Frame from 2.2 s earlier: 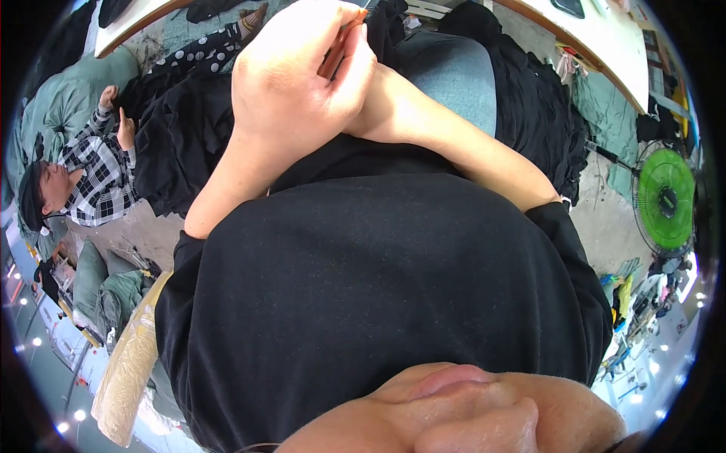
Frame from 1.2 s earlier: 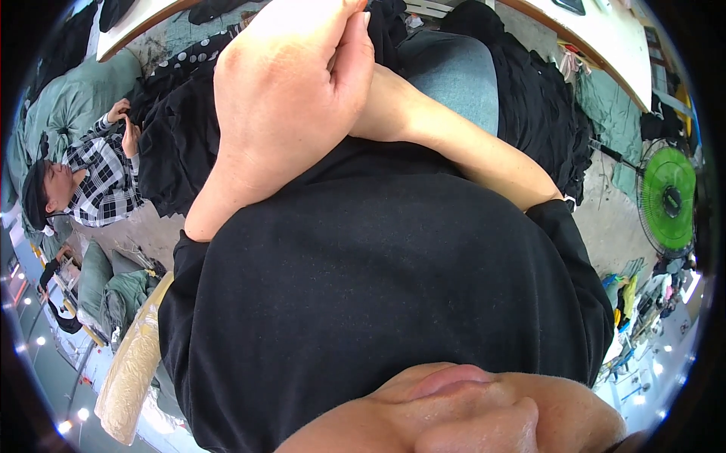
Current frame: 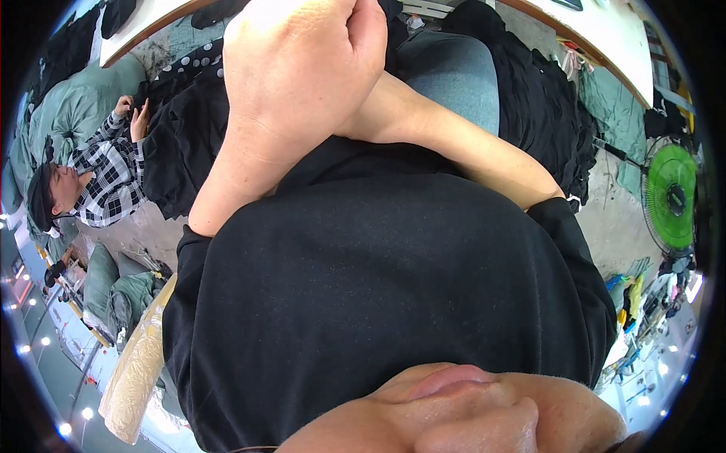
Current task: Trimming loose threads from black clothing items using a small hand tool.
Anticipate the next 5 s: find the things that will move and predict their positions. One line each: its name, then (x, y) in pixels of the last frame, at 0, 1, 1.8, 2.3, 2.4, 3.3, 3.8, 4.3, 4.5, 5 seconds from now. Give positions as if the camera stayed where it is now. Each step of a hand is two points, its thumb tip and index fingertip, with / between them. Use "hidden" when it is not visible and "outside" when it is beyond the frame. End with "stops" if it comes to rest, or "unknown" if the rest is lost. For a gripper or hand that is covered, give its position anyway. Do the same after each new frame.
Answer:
orange-handled seam ripper: hidden hidden (307, 23) (124, 222) (141, 203) (312, 84) (161, 150) (200, 119) (300, 95) (257, 105)
black garment: (394, 36) (358, 51) (360, 69) (237, 125) (225, 149) (328, 73) (291, 132) (311, 106) (341, 120) (342, 94)
left hand: outside outside (345, 31)/(321, 20) (189, 184)/(167, 143) (172, 219)/(155, 175) (330, 96)/(302, 98) (194, 126)/(208, 116) (256, 88)/(241, 17) (337, 91)/(337, 59) (321, 77)/(321, 35)
right hand: (328, 119)/(327, 115) (331, 123)/(332, 116) (317, 172)/(321, 160) (325, 111)/(318, 98) (335, 59)/(329, 39) (323, 162)/(306, 158) (356, 137)/(319, 88) (341, 115)/(345, 77) (354, 120)/(346, 69) (379, 71)/(384, 62)

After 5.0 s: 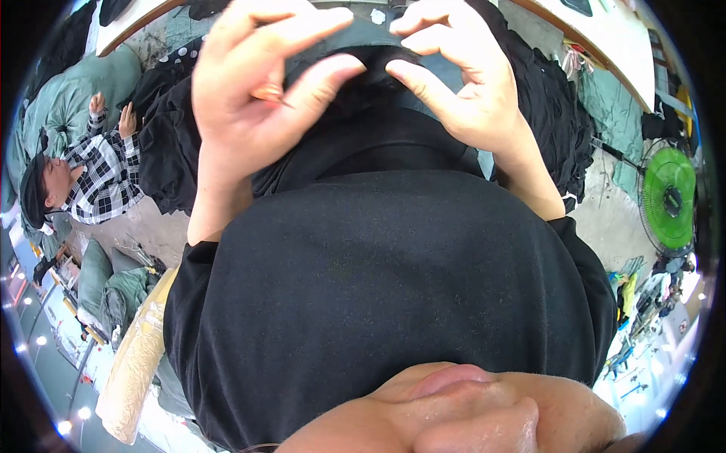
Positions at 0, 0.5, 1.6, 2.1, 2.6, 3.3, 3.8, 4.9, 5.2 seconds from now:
orange-handled seam ripper: (270, 93) (335, 88) (274, 0) hidden hidden outside (343, 72) (335, 121) (337, 118)
black garment: (363, 85) (388, 96) (363, 63) (368, 39) (360, 32) (382, 51) (360, 76) (333, 71) (330, 69)
left hand: (340, 66)/(343, 22) (365, 84)/(379, 62) (344, 15)/(347, 3) outside outside outside (337, 90)/(345, 85) (338, 136)/(328, 119) (343, 134)/(335, 117)
right hand: (405, 63)/(410, 54) (413, 101)/(432, 94) (424, 28)/(424, 17) outside outside/(460, 2) (429, 68)/(432, 64) (360, 109)/(361, 102) (357, 103)/(355, 99) (357, 105)/(355, 101)

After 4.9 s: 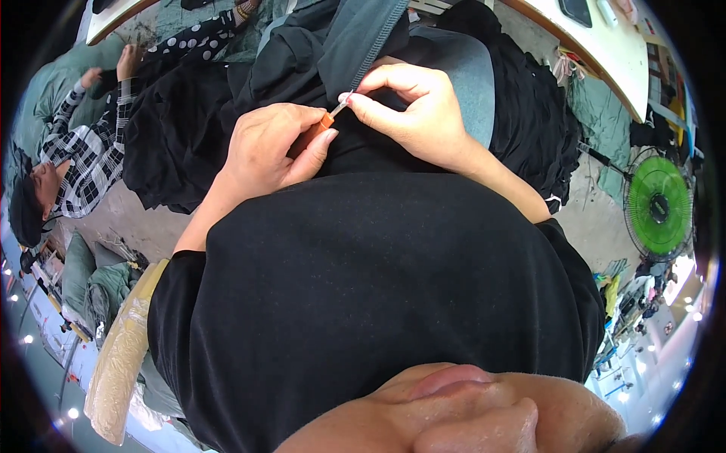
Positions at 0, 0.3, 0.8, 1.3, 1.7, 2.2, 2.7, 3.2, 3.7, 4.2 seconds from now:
orange-handled seam ripper: (328, 119) (330, 116) (349, 100) (353, 92) (339, 104) (335, 109) (347, 91) (377, 42) (389, 51) (367, 54)
black garment: (329, 68) (326, 66) (342, 56) (347, 52) (339, 54) (333, 60) (340, 53) (369, 19) (378, 22) (360, 23)
left hand: (330, 134)/(322, 117) (335, 132)/(328, 115) (352, 114)/(344, 92) (352, 109)/(344, 90) (340, 119)/(332, 103) (338, 122)/(330, 109) (351, 105)/(341, 89) (375, 58)/(372, 42) (380, 64)/(375, 50) (369, 69)/(353, 62)
right hand: (351, 102)/(349, 98) (351, 104)/(349, 99) (364, 99)/(361, 92) (365, 99)/(363, 91) (362, 96)/(358, 90) (356, 102)/(352, 95) (357, 103)/(352, 95) (366, 102)/(364, 94) (363, 111)/(366, 103) (352, 115)/(356, 107)

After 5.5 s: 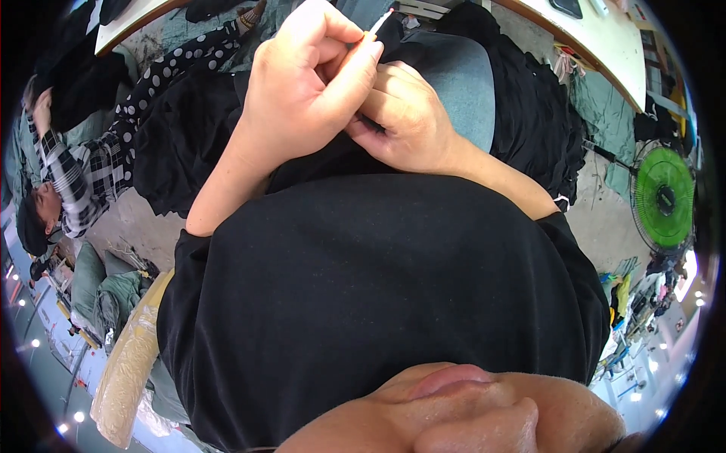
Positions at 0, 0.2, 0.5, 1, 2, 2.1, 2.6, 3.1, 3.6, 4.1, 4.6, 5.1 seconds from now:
orange-handled seam ripper: (369, 37) (361, 36) (344, 42) (348, 35) (373, 29) (374, 30) (376, 17) outside (373, 8) (378, 7) hidden hidden
black garment: (380, 32) (379, 45) (367, 49) (368, 46) (393, 42) (393, 42) (396, 39) (409, 49) (400, 42) (403, 44) (406, 52) (408, 53)
left hand: (370, 51)/(357, 40) (355, 50)/(353, 40) (335, 49)/(345, 40) (342, 51)/(345, 40) (377, 43)/(365, 32) (376, 44)/(364, 32) (387, 33)/(378, 21) (407, 3)/(380, 0) (382, 22)/(363, 22) (391, 20)/(372, 20) outside/(372, 0) outside
right hand: (348, 118)/(347, 108) (347, 121)/(345, 110) (347, 122)/(350, 117) (352, 120)/(352, 110) (348, 128)/(350, 116) (348, 128)/(351, 117) (347, 129)/(345, 116) (341, 130)/(337, 115) (340, 133)/(337, 117) (340, 133)/(336, 120) (337, 135)/(335, 117) (339, 134)/(342, 122)

